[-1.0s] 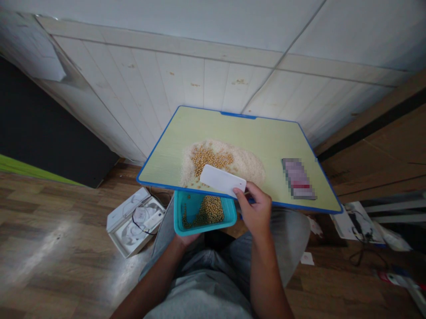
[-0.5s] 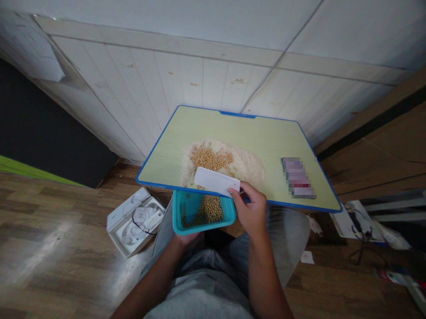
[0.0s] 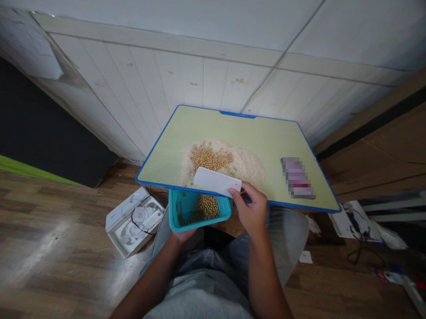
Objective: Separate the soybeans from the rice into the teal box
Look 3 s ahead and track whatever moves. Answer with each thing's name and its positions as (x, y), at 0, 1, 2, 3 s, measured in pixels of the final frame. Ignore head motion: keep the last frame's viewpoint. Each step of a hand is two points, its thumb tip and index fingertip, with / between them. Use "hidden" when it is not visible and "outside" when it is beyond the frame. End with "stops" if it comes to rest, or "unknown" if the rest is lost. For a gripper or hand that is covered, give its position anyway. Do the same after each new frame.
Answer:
white plastic scraper card: (217, 182) (212, 180) (205, 183) (202, 184)
right hand: (230, 188)/(228, 190) (225, 186)/(222, 190) (219, 188)/(216, 192) (217, 190)/(213, 195)

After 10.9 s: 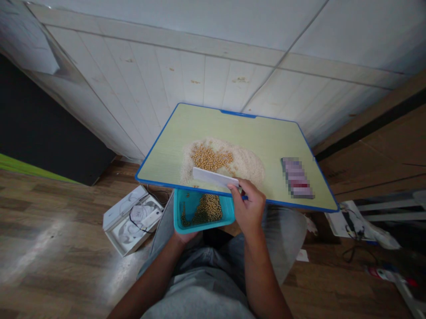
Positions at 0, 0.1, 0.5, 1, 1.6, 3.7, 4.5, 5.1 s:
white plastic scraper card: (216, 179) (214, 180) (219, 183) (223, 184) (220, 185) (257, 180) (252, 182) (247, 183)
left hand: (187, 198)/(201, 192) (188, 198)/(202, 192) (188, 201)/(202, 194) (188, 199)/(204, 194) (190, 200)/(204, 195) (196, 196)/(210, 191) (190, 203)/(203, 196) (189, 202)/(203, 197)
right hand: (230, 184)/(225, 183) (230, 185)/(224, 184) (234, 188)/(230, 189) (234, 194)/(232, 199) (234, 194)/(232, 199) (265, 189)/(264, 187) (261, 191)/(260, 189) (257, 191)/(256, 191)

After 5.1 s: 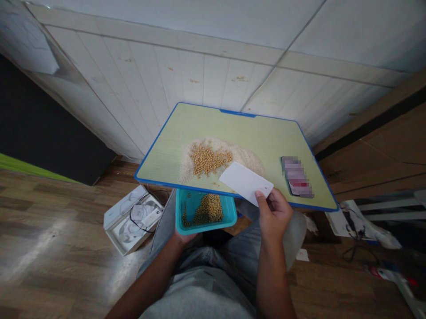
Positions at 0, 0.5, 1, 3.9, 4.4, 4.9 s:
white plastic scraper card: (246, 183) (246, 182) (251, 182) (251, 172) (247, 176) (248, 176)
right hand: (255, 190)/(255, 190) (255, 190)/(255, 189) (260, 191)/(258, 192) (258, 182)/(257, 181) (256, 185)/(256, 183) (257, 186)/(256, 184)

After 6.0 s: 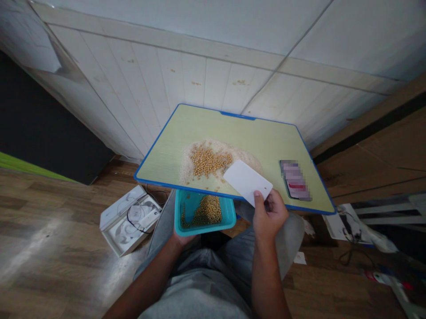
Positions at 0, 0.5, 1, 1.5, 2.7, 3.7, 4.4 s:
white plastic scraper card: (248, 183) (245, 184) (241, 186) (238, 187) (233, 184) (236, 184) (249, 181)
right hand: (255, 191)/(254, 191) (253, 192)/(252, 193) (251, 194)/(249, 195) (248, 194)/(247, 196) (244, 190)/(242, 195) (247, 192)/(245, 192) (257, 190)/(256, 189)

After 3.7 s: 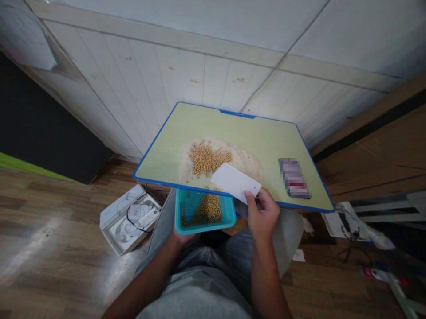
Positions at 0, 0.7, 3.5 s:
white plastic scraper card: (236, 183) (248, 179) (246, 163)
right hand: (246, 190)/(245, 191) (256, 188)/(256, 188) (255, 170)/(254, 169)

